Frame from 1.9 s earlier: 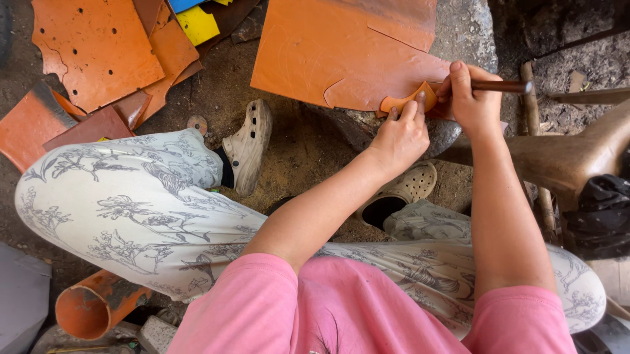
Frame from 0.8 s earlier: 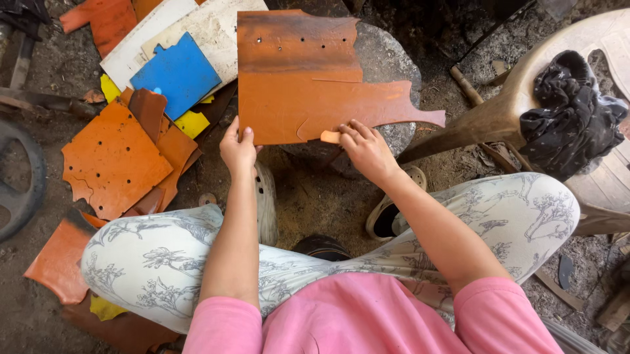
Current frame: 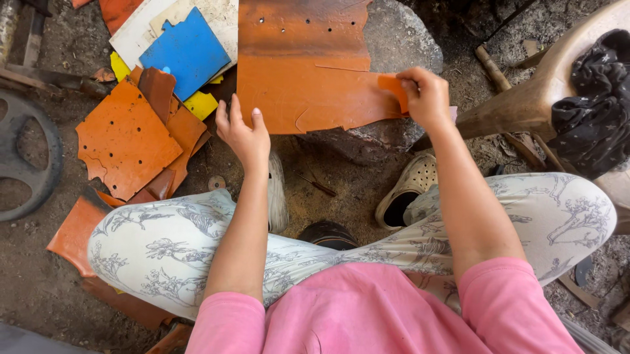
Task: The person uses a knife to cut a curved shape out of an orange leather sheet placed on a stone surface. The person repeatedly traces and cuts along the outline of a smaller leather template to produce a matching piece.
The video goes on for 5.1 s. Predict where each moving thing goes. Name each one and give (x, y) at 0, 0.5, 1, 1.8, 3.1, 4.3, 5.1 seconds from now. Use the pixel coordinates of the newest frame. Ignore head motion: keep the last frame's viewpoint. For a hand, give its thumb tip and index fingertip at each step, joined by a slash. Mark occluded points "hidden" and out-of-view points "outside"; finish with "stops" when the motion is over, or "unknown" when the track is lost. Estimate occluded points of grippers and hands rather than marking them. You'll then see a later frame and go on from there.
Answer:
thin knife with dark wooden handle: (321, 187) hidden hidden hidden (470, 29) (420, 49) (415, 41)
left hand: (256, 110)/(233, 94) (267, 102)/(236, 89) (357, 102)/(362, 88) (323, 97)/(322, 81) (344, 68)/(337, 59) (403, 105)/(408, 95) (406, 115)/(409, 93)
right hand: (404, 77)/(400, 72) (325, 171)/(323, 167) (317, 152)/(318, 136) (388, 143)/(384, 133) (482, 36)/(476, 49) (416, 40)/(428, 49) (403, 40)/(410, 35)

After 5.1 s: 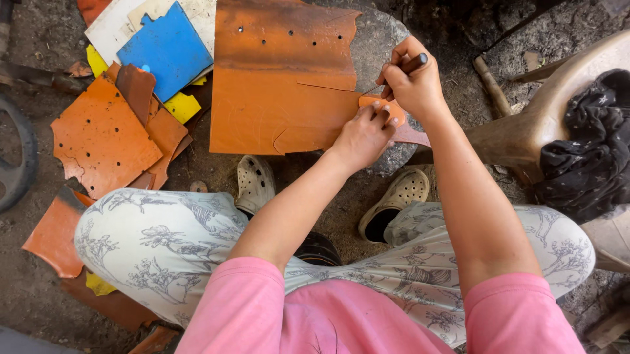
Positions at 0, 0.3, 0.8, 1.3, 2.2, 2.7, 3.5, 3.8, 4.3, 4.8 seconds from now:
small curved orange template: (387, 106) (385, 107) (384, 109) (390, 116) (394, 120) (391, 119) (392, 117) (393, 117) (393, 123) (391, 124)
thin knife with dark wooden handle: (400, 72) (417, 82) (441, 136) (440, 150) (515, 134) (413, 145) (395, 137) (403, 137) (408, 140) (414, 159)
left hand: (389, 143)/(394, 120) (389, 142)/(393, 120) (388, 145)/(393, 122) (378, 124)/(380, 131) (380, 124)/(387, 124) (374, 117)/(384, 116) (371, 119)/(379, 116) (372, 116)/(376, 118) (378, 122)/(380, 115) (380, 123)/(381, 112)
right hand: (388, 66)/(395, 62) (405, 73)/(410, 74) (433, 118)/(438, 123) (443, 134)/(451, 140) (513, 108)/(506, 118) (413, 123)/(402, 134) (384, 115)/(376, 123) (390, 115)/(382, 122) (408, 122)/(404, 140) (412, 140)/(404, 152)

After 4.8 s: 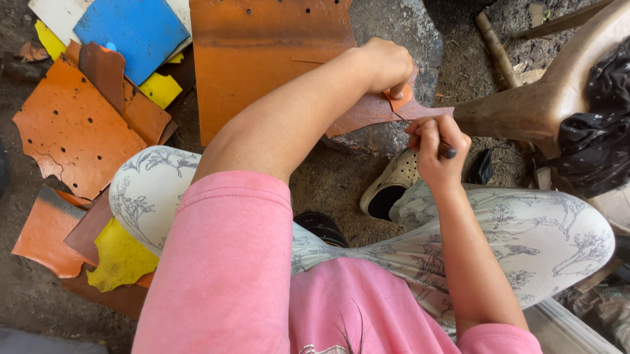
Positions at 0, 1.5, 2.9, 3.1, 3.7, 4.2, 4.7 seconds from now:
small curved orange template: (400, 98) (384, 76) (383, 75) (390, 74) (392, 76) (392, 80) (382, 93)
thin knife with dark wooden handle: (433, 141) (401, 71) (398, 88) (423, 61) (407, 53) (449, 71) (406, 114)
left hand: (390, 99)/(390, 87) (409, 119)/(409, 92) (413, 111)/(417, 85) (400, 112)/(398, 94) (398, 116)/(393, 98) (393, 115)/(393, 101) (324, 101)/(314, 71)
right hand: (432, 120)/(422, 133) (387, 47)/(385, 69) (382, 69)/(389, 84) (416, 36)/(412, 61) (406, 25)/(405, 48) (447, 45)/(446, 69) (396, 102)/(400, 84)

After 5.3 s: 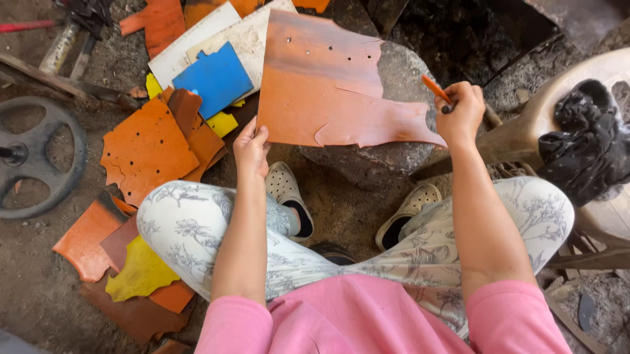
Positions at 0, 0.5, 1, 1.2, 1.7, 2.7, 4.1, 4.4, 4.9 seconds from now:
small curved orange template: (434, 88) (420, 78) (363, 109) (361, 114) (372, 110) (376, 109) (382, 112) (373, 109) (370, 109)
thin knife with dark wooden handle: (449, 104) (441, 101) (387, 104) (407, 92) (461, 94) (487, 67) (500, 65) (478, 69) (399, 91)
left hand: (266, 124)/(262, 111) (278, 136)/(277, 130) (271, 134)/(250, 120) (266, 123)/(259, 107) (357, 114)/(362, 106) (360, 126)/(364, 114) (377, 128)/(379, 112) (396, 146)/(393, 125) (381, 133)/(383, 116)
right hand: (442, 95)/(447, 92) (424, 85)/(435, 84) (371, 103)/(372, 98) (395, 71)/(396, 73) (452, 76)/(450, 78) (496, 55)/(469, 63) (515, 59)/(488, 59) (478, 51)/(463, 62) (381, 86)/(389, 91)

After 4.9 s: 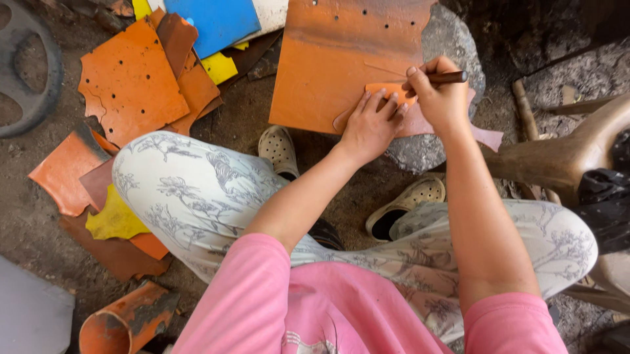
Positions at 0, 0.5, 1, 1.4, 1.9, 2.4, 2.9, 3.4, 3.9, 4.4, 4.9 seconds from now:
thin knife with dark wooden handle: (431, 80) (414, 70) (496, 55) (442, 98) (418, 108) (435, 107) (445, 106) (421, 105) (421, 106) (446, 78) (416, 67)
left hand: (397, 123)/(403, 104) (402, 137)/(398, 105) (404, 136)/(403, 101) (353, 74)/(354, 58) (366, 97)/(370, 87) (364, 95)/(367, 81) (351, 87)/(366, 74) (357, 98)/(372, 93) (389, 116)/(394, 99) (394, 117)/(397, 102) (391, 111)/(395, 102)
right hand: (411, 69)/(418, 78) (395, 56)/(403, 72) (482, 35)/(479, 43) (423, 89)/(431, 80) (404, 113)/(412, 101) (416, 96)/(426, 91) (421, 100)/(433, 88) (405, 111)/(414, 97) (406, 111)/(414, 98) (443, 58)/(426, 75) (409, 47)/(399, 69)

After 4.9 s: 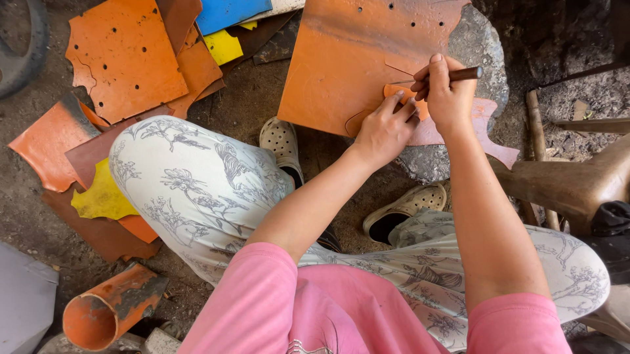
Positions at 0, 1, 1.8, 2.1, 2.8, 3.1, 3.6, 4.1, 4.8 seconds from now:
small curved orange template: (406, 96) (404, 94) (400, 97) (423, 99) (411, 90) (425, 98) stops
thin knife with dark wooden handle: (441, 77) (431, 110) (429, 108) (480, 111) (509, 102) (511, 101) (499, 109) stops
left hand: (408, 120)/(413, 111) (328, 54)/(325, 37) (372, 111)/(374, 100) (391, 102)/(395, 84) (402, 92)/(406, 75) (420, 117)/(424, 98) stops
right hand: (437, 55)/(422, 77) (415, 117)/(422, 106) (417, 110)/(422, 103) (464, 97)/(472, 94) (496, 88)/(503, 89) (500, 87)/(507, 87) (489, 94)/(496, 94) (485, 97)/(492, 96) (479, 91)/(487, 89)

